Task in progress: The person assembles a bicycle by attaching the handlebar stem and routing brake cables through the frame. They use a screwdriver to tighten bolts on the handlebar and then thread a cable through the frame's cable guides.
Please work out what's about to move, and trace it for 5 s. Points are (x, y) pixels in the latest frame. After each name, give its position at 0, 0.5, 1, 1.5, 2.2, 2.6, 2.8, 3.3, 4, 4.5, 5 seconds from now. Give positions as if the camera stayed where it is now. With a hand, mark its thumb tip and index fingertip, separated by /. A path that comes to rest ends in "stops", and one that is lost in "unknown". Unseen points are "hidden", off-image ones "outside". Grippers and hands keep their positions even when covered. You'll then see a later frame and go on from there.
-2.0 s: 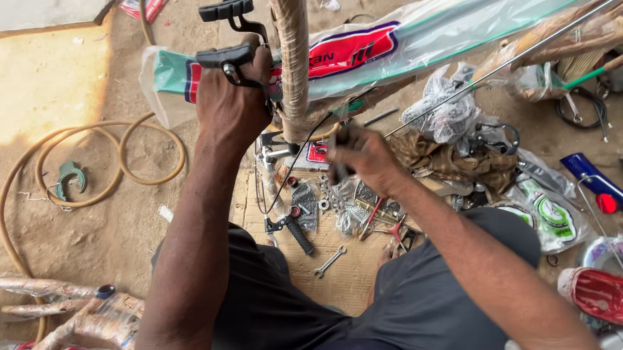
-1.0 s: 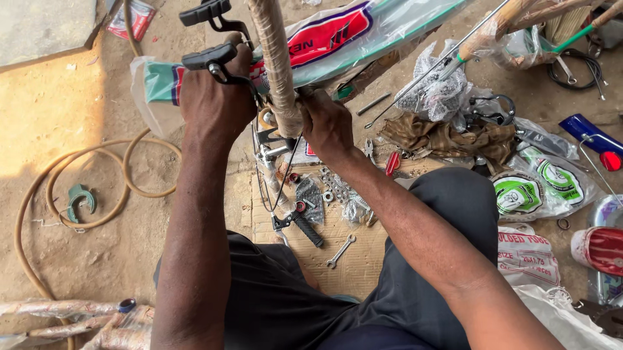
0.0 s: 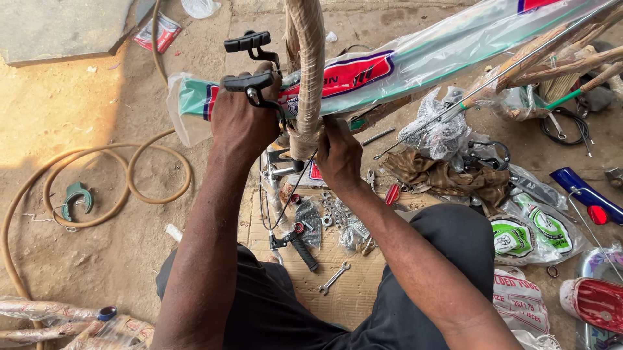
small metal spanner: (324, 134) (336, 131) (347, 128) (343, 129) (338, 129) hidden hidden hidden (326, 119) (330, 122) (333, 124)
left hand: (277, 105)/(272, 77) (266, 103)/(272, 91) (266, 108)/(274, 87) (268, 110)/(274, 89) (268, 106)/(271, 80) (264, 107)/(268, 89) stops
right hand: (324, 130)/(321, 117) (328, 133)/(325, 121) (337, 126)/(334, 127) (333, 130)/(324, 133) (331, 129)/(325, 122) (319, 130)/(316, 121) (316, 134)/(313, 125) (322, 128)/(323, 112) (324, 123)/(320, 119) (316, 126)/(314, 122) (315, 129)/(314, 120)

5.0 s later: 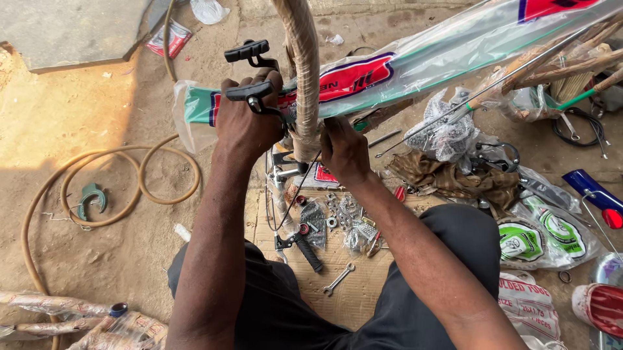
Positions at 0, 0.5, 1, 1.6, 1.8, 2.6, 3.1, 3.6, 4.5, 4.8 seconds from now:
black brake caliper: (259, 89) (259, 91) (262, 94) (268, 98) (269, 99) (269, 99) (268, 99) (268, 100) (267, 107) (268, 110)
teal mudguard in plastic wrap: (392, 74) (393, 77) (394, 78) (401, 80) (401, 80) (403, 82) (401, 82) (403, 83) (401, 88) (402, 89)
left hand: (270, 110)/(274, 91) (274, 105)/(277, 84) (282, 117)/(277, 94) (286, 115)/(283, 87) (281, 115)/(284, 86) (283, 121)/(283, 96) (279, 115)/(282, 89) (282, 116)/(284, 90) (286, 122)/(283, 96) (286, 124)/(282, 100)
right hand: (324, 131)/(323, 122) (335, 131)/(330, 122) (327, 136)/(324, 140) (328, 136)/(325, 136) (344, 134)/(344, 137) (337, 136)/(337, 133) (340, 133)/(342, 144) (327, 137)/(327, 142) (328, 143)/(327, 138) (327, 146)/(325, 142)

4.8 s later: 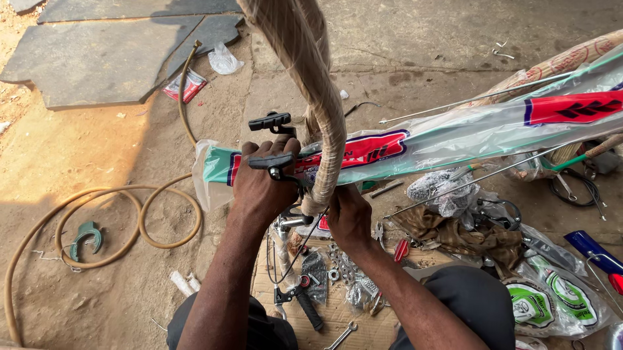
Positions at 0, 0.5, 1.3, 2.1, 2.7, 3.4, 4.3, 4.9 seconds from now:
right hand: (332, 194)/(331, 191) (334, 201)/(332, 200) (326, 200)/(326, 194) (332, 198)/(333, 205) (334, 198)/(334, 207) (339, 196)/(341, 194) (330, 197)/(332, 196) (337, 195)/(340, 202)

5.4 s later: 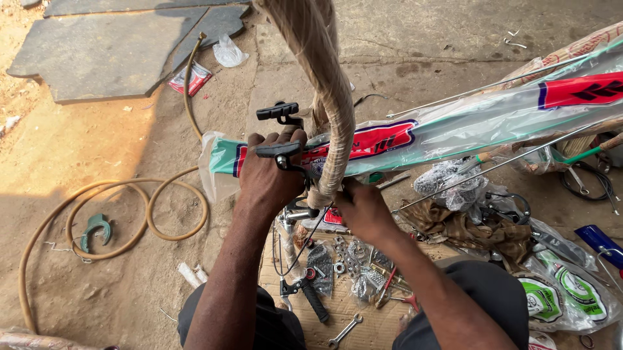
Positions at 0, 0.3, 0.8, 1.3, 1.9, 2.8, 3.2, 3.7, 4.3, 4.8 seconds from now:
black brake caliper: (285, 149) (285, 149) (287, 149) (290, 144) (290, 142) (289, 141) (292, 142) (292, 138) (285, 141) (278, 138)
small metal spanner: (347, 192) (349, 191) (354, 189) (360, 192) (369, 196) hidden hidden hidden (347, 183) (360, 181)
left hand: (302, 164)/(300, 140) (300, 166)/(299, 142) (303, 163)/(302, 140) (304, 161)/(301, 136) (299, 162)/(300, 138) (300, 159)/(300, 136) (302, 160)/(303, 135) (301, 161)/(301, 135) (299, 164)/(299, 140) (260, 173)/(262, 166)
right hand: (338, 188)/(335, 187) (343, 187)/(343, 183) (346, 189)/(346, 189) (341, 185)/(339, 180) (344, 185)/(346, 192) (338, 189)/(338, 179) (351, 183)/(350, 184) (346, 184)/(345, 177) (337, 186)/(333, 189) (361, 168)/(357, 179)

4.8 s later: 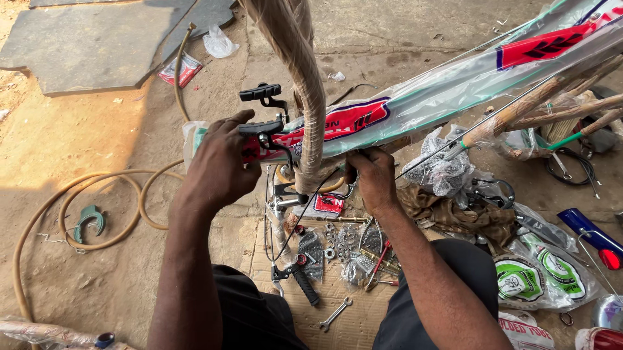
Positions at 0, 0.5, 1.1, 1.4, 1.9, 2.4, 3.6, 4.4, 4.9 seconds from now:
black brake caliper: (268, 127) (269, 127) (275, 135) (281, 136) (274, 138) (271, 127) (280, 130) stops
teal mudguard in plastic wrap: (388, 115) (400, 109) (400, 109) (381, 111) (381, 116) (390, 116) (378, 115) (373, 114) (365, 115)
paper-wrapped bicycle fork: (311, 91) (311, 91) (311, 91) (319, 87) (317, 111) (313, 105) (322, 105) stops
small metal spanner: (350, 169) (348, 166) (343, 99) (343, 132) (342, 175) (325, 170) hidden hidden hidden
left hand: (250, 162)/(253, 155) (245, 89)/(254, 78) (266, 110)/(256, 85) (273, 112)/(265, 88) (262, 111)/(253, 85) (258, 107)/(248, 78) (275, 106)/(258, 82) stops
right hand: (351, 157)/(347, 167) (345, 153)/(343, 167) (352, 108)/(346, 99) (327, 120)/(332, 118) (346, 187)/(342, 167) (330, 166)/(327, 148) (326, 166)/(326, 162) (327, 168)/(328, 152) (331, 175)/(331, 153)

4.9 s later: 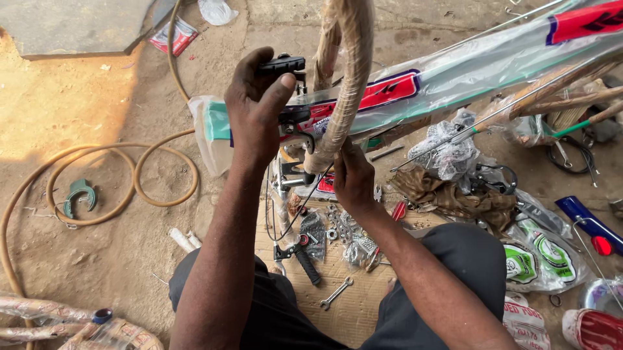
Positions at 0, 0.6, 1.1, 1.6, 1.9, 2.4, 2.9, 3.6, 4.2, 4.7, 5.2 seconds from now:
black brake caliper: (291, 105) (292, 104) (295, 106) (301, 103) (304, 105) (299, 103) (301, 105) (301, 103) (288, 111) (298, 100) (299, 106)
paper-wrapped bicycle fork: (356, 74) (358, 75) (367, 67) (372, 63) (379, 61) (366, 68) (373, 66) (372, 58) (346, 68) (370, 64) (375, 60)
left hand: (288, 80)/(271, 53) (292, 81)/(272, 53) (282, 76)/(243, 43) (300, 88)/(276, 55) (300, 82)/(276, 58) (288, 78)/(270, 56) (291, 85)/(268, 57) (285, 91)/(271, 58) (278, 93)/(260, 62) (285, 86)/(267, 54) (284, 93)/(269, 58)
right hand: (338, 155)/(339, 132) (345, 156)/(347, 134) (342, 154)/(342, 133) (336, 158)/(337, 146) (353, 152)/(352, 133) (341, 156)/(338, 143) (356, 151)/(353, 133) (345, 154)/(342, 152) (334, 152)/(333, 141) (337, 152)/(334, 143) (347, 153)/(344, 146)

